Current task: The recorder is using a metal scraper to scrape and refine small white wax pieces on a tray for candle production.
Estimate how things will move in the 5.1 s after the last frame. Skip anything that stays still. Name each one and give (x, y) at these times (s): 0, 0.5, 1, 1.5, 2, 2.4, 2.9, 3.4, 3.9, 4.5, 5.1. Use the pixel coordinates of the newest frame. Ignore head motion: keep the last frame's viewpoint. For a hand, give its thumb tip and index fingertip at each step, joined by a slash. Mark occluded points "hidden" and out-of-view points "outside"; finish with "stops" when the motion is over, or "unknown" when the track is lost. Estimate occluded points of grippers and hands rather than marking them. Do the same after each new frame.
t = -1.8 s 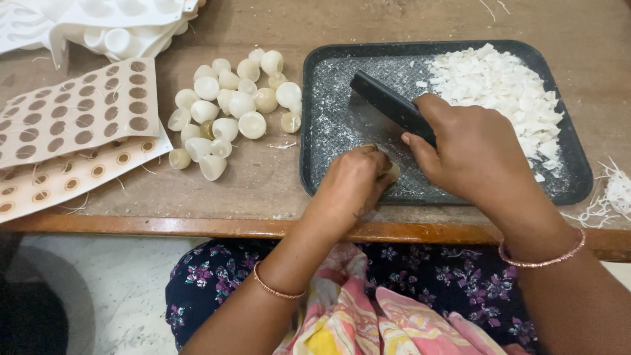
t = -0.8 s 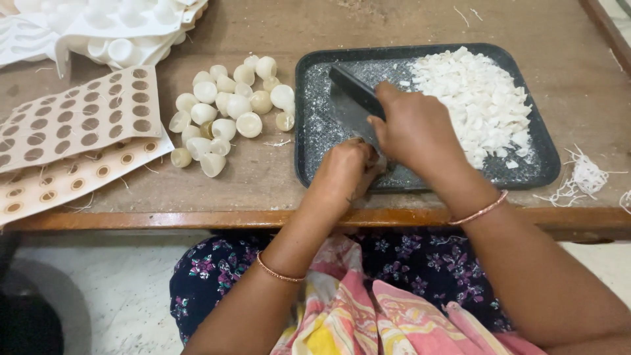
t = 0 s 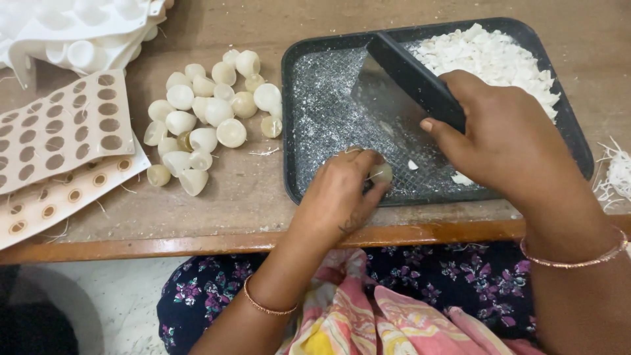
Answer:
metal bench scraper with black handle: (406, 101) (380, 116) (348, 118) (400, 100) (381, 109) (357, 111) (356, 102) (395, 96) (390, 113) (390, 110) (369, 111)
left hand: (386, 184)/(378, 163) (381, 181)/(372, 175) (384, 182)/(376, 176) (379, 183)/(379, 167) (380, 178)/(374, 173) (381, 178)/(373, 173) (379, 176)/(371, 174) (372, 176)/(374, 168) (376, 178)/(364, 164) (377, 178)/(369, 161) (378, 176)/(368, 174)
right hand: (427, 129)/(447, 101) (400, 141)/(418, 107) (373, 137)/(384, 113) (416, 127)/(426, 102) (399, 132)/(416, 100) (378, 135)/(390, 109) (374, 124)/(389, 105) (410, 119)/(425, 95) (410, 137)/(421, 108) (410, 136)/(425, 107) (390, 137)/(404, 107)

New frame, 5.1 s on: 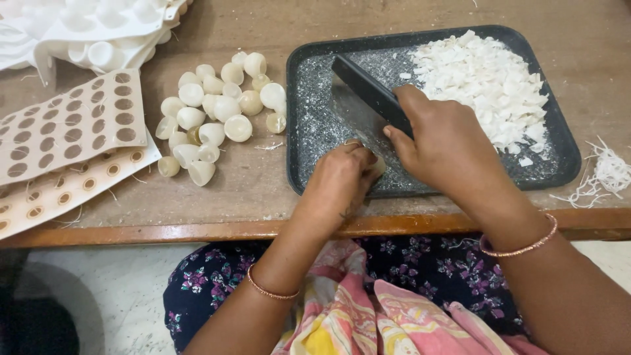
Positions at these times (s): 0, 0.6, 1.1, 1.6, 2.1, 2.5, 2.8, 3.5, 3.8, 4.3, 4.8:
metal bench scraper with black handle: (370, 106) (362, 105) (393, 109) (381, 112) (358, 110) (396, 93) (388, 104) (391, 108) (391, 111) (362, 109) (384, 111)
left hand: (378, 169)/(368, 167) (383, 169)/(369, 168) (377, 169)/(371, 149) (376, 168)/(369, 166) (376, 168)/(368, 167) (374, 173)/(377, 154) (380, 175)/(372, 166) (382, 178)/(376, 173) (384, 177)/(376, 173) (385, 177)/(377, 171) (389, 175)/(381, 165)
right hand: (389, 130)/(403, 103) (382, 124)/(390, 107) (415, 130)/(426, 103) (401, 136)/(414, 103) (381, 129)/(392, 110) (410, 118)/(418, 93) (405, 125)/(416, 95) (411, 130)/(423, 97) (411, 133)/(424, 95) (382, 125)/(389, 95) (405, 133)/(410, 104)

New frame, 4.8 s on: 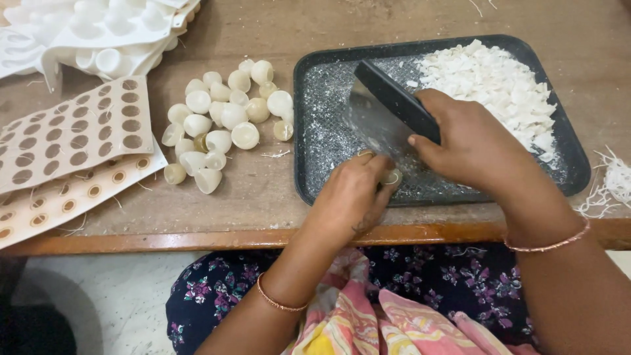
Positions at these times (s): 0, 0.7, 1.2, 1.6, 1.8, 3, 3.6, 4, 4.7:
metal bench scraper with black handle: (390, 118) (403, 133) (394, 121) (406, 111) (403, 117) (364, 132) (417, 105) (411, 122) (390, 117)
left hand: (395, 181)/(387, 171) (395, 183)/(392, 168) (396, 181)/(385, 174) (395, 180)/(384, 176) (397, 180)/(384, 177) (376, 183)/(383, 178) (398, 182)/(393, 164) (394, 178)/(383, 162) (391, 181)/(386, 174)
right hand: (411, 140)/(416, 112) (418, 158)/(434, 136) (408, 147)/(430, 112) (419, 142)/(444, 106) (419, 145)/(446, 112) (385, 147)/(394, 121) (430, 126)/(459, 100) (427, 141)/(443, 110) (404, 143)/(426, 115)

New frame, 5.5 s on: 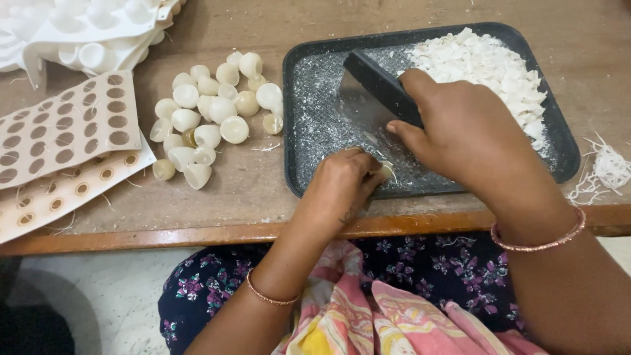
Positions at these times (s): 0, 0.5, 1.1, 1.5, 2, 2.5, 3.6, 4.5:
metal bench scraper with black handle: (381, 104) (379, 110) (389, 115) (371, 118) (352, 116) (375, 123) (397, 115) (388, 114)
left hand: (388, 173)/(375, 170) (387, 175)/(375, 170) (385, 171)/(375, 169) (385, 173)/(378, 168) (387, 174)/(379, 170) (383, 175)/(375, 170) (381, 173)/(377, 153) (384, 175)/(372, 165)
right hand: (396, 128)/(416, 92) (394, 137)/(409, 106) (405, 138)/(426, 108) (389, 139)/(406, 109) (372, 136)/(382, 107) (392, 144)/(403, 112) (416, 133)/(433, 103) (401, 135)/(420, 105)

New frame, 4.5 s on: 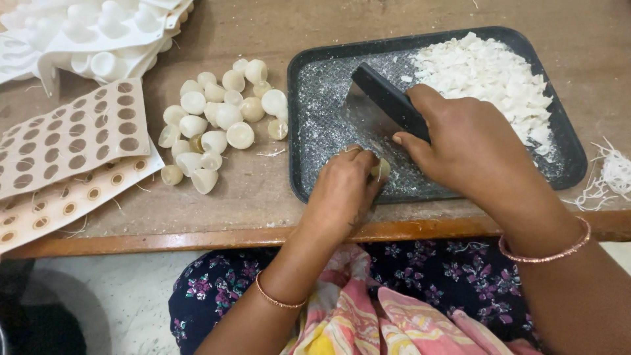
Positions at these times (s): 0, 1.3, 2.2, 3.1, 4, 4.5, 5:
metal bench scraper with black handle: (385, 116) (362, 112) (430, 103) (368, 119) (336, 110) (432, 93) (385, 108)
right hand: (399, 137)/(418, 107) (377, 128)/(389, 100) (438, 118)/(458, 96) (388, 143)/(405, 113) (351, 126)/(362, 102) (438, 106)/(464, 80) (399, 129)/(420, 101)

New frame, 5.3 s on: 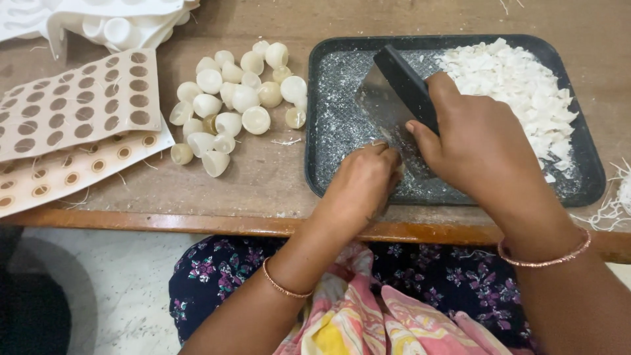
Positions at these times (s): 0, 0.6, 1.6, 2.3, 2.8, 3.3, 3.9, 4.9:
metal bench scraper with black handle: (398, 106) (376, 106) (377, 102) (375, 104) (366, 105) (442, 97) (443, 105) (360, 99)
right hand: (414, 128)/(439, 96) (392, 118)/(408, 90) (391, 118)/(407, 91) (391, 124)/(406, 93) (382, 121)/(397, 96) (450, 105)/(466, 85) (450, 122)/(471, 102) (377, 121)/(390, 97)

